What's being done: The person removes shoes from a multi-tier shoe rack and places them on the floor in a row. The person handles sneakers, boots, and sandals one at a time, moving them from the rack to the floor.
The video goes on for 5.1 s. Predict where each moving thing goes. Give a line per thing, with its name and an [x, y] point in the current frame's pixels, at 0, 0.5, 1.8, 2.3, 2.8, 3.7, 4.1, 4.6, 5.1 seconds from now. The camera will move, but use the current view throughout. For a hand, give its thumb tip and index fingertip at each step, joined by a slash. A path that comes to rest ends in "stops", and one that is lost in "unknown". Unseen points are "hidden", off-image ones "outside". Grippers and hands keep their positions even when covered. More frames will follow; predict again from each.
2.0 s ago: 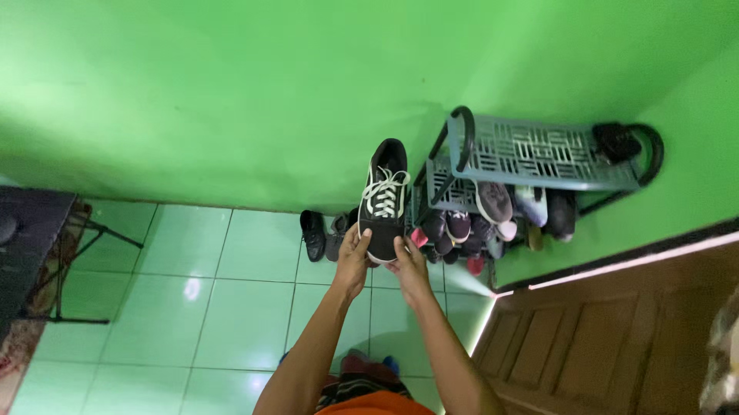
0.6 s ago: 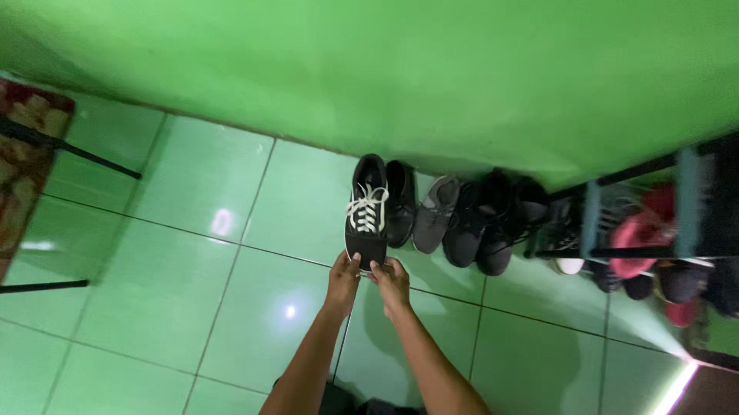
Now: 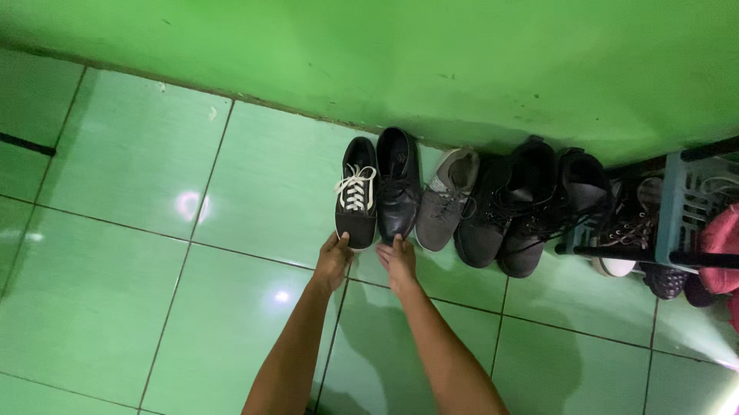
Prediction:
black sneaker with white laces: [357, 193] [362, 178] [355, 165] stops

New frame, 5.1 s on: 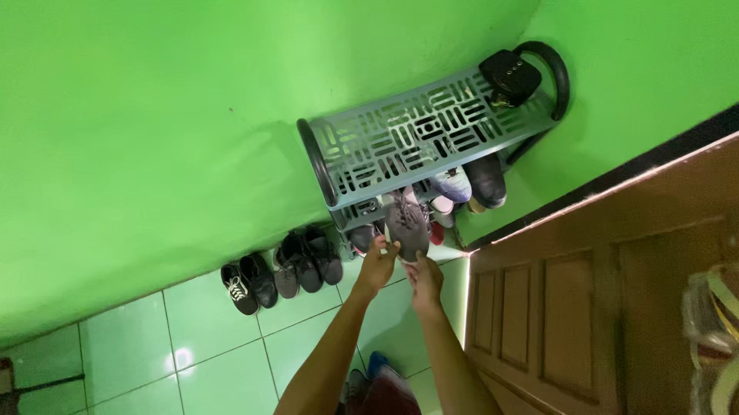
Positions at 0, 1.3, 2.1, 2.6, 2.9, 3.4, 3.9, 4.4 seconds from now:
gray lace-up sneaker: [406, 221] [282, 321] [215, 322] [141, 355] [115, 368] [172, 345] [226, 316] [228, 312]
left hand: [398, 245]/[393, 242] [267, 378]/[274, 357] [216, 387]/[215, 365] outside/[172, 399] outside/[136, 410] [185, 382]/[184, 377] [238, 338]/[236, 339] [237, 332]/[234, 333]
right hand: [420, 255]/[415, 256] [313, 369]/[310, 365] [269, 347]/[265, 341] [194, 382]/[197, 369] outside/[160, 392] [197, 376]/[207, 360] [243, 341]/[247, 332] [259, 332]/[262, 326]

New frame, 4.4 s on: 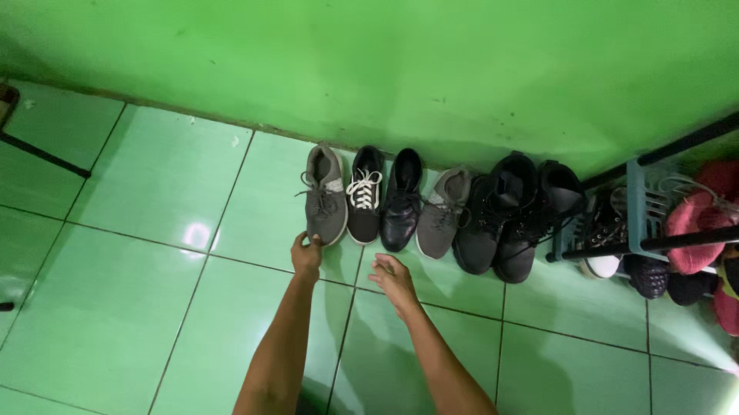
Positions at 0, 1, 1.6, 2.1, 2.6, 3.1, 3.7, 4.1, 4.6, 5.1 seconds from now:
gray lace-up sneaker: [326, 196] [342, 183] stops
mint and blue soccer shoe: outside outside outside outside outside outside outside hidden outside [559, 172]
left hand: [318, 236]/[309, 233] [435, 270]/[422, 248] [707, 387]/[667, 328] outside outside outside unknown
right hand: [375, 262]/[377, 255] [465, 274]/[468, 261] [731, 368]/[712, 348] outside outside outside outside outside outside [511, 266]/[499, 264]

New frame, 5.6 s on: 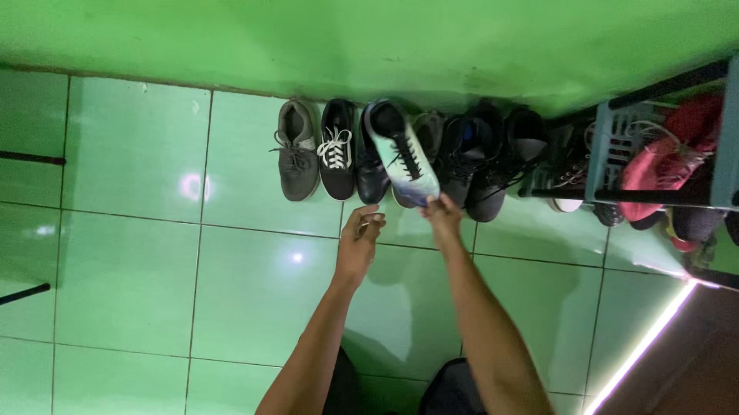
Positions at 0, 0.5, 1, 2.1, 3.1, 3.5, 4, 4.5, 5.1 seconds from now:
mint and blue soccer shoe: [401, 153] [407, 126] [407, 126] [413, 166] [404, 109] stops
left hand: [377, 221]/[378, 209] [387, 219]/[390, 213] [424, 229]/[420, 213] [390, 201]/[379, 167] [391, 172]/[371, 145] [469, 234]/[451, 204] [659, 330]/[645, 275] outside outside
right hand: [430, 198]/[431, 194] [422, 167]/[439, 147] [444, 234]/[455, 209] [414, 214]/[414, 202] [421, 215]/[419, 207] [487, 223]/[492, 208] [683, 300]/[693, 284] outside outside

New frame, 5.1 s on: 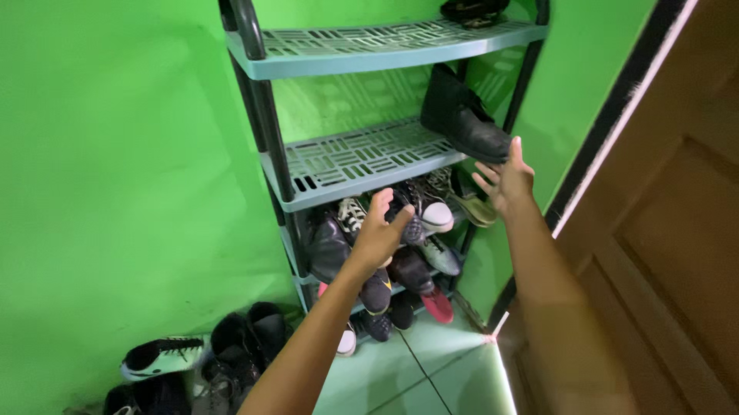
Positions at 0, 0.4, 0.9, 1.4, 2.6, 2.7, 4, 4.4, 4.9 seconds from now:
black leather ankle boot: [462, 118] [464, 127] [425, 207] [298, 363] outside outside outside stops
left hand: [411, 211]/[391, 190] [415, 223]/[400, 205] [421, 269]/[408, 251] outside/[320, 386] outside outside outside outside outside
right hand: [517, 144]/[497, 150] [506, 162]/[496, 164] [454, 285]/[455, 274] outside outside outside outside outside outside/[295, 397]

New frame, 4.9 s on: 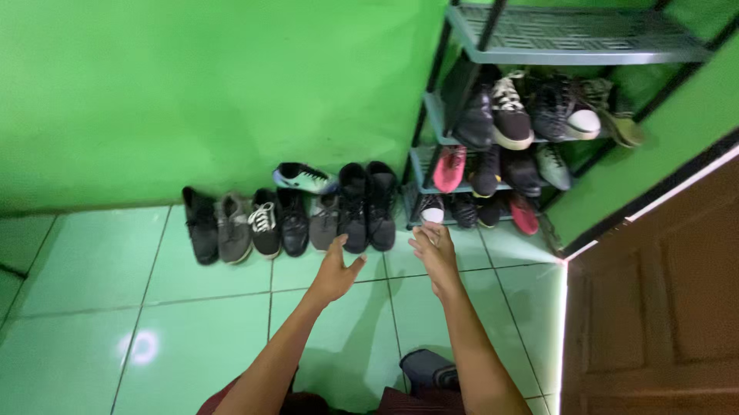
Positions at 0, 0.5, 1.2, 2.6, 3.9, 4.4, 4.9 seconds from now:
black sneaker with white laces: [509, 111] [509, 111] [509, 111] [535, 137] [349, 152] [410, 159] [508, 150]
left hand: [363, 257]/[344, 235] [389, 245]/[372, 225] [481, 188]/[466, 167] [505, 178]/[487, 162] [330, 184]/[335, 176] [403, 197]/[391, 179] [487, 201]/[475, 185]
right hand: [418, 233]/[425, 227] [451, 231]/[455, 228] [514, 186]/[509, 183] [546, 177]/[538, 177] [369, 206]/[365, 204] [422, 215]/[417, 212] [509, 197]/[505, 195]

